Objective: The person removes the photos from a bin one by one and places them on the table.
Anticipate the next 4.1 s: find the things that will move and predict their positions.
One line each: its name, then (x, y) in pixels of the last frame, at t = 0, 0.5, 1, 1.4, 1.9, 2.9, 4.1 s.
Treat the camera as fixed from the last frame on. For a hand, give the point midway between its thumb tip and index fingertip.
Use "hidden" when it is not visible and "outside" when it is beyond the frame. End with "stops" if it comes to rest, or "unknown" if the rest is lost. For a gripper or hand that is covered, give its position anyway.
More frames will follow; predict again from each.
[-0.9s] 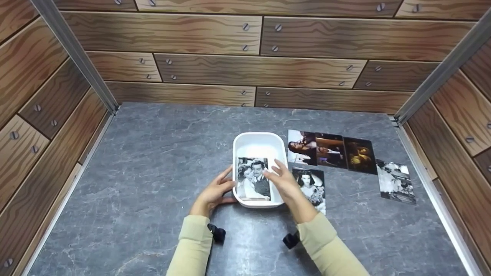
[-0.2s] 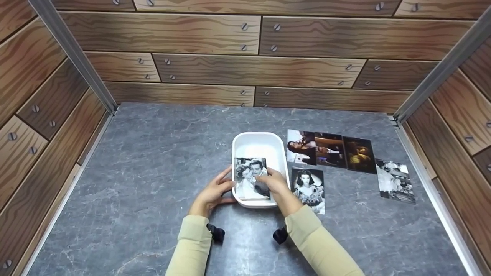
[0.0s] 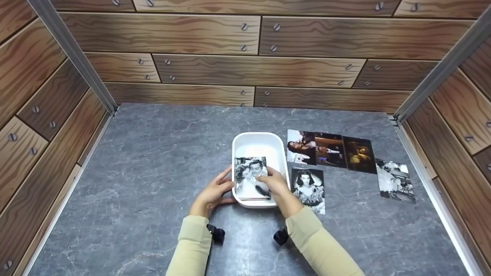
black-and-white photo of a couple: (252, 177) (252, 173) (281, 165) (331, 182) (344, 196) stops
right hand: (268, 175) (270, 172) (300, 168) (347, 185) (361, 199) (295, 162) unknown

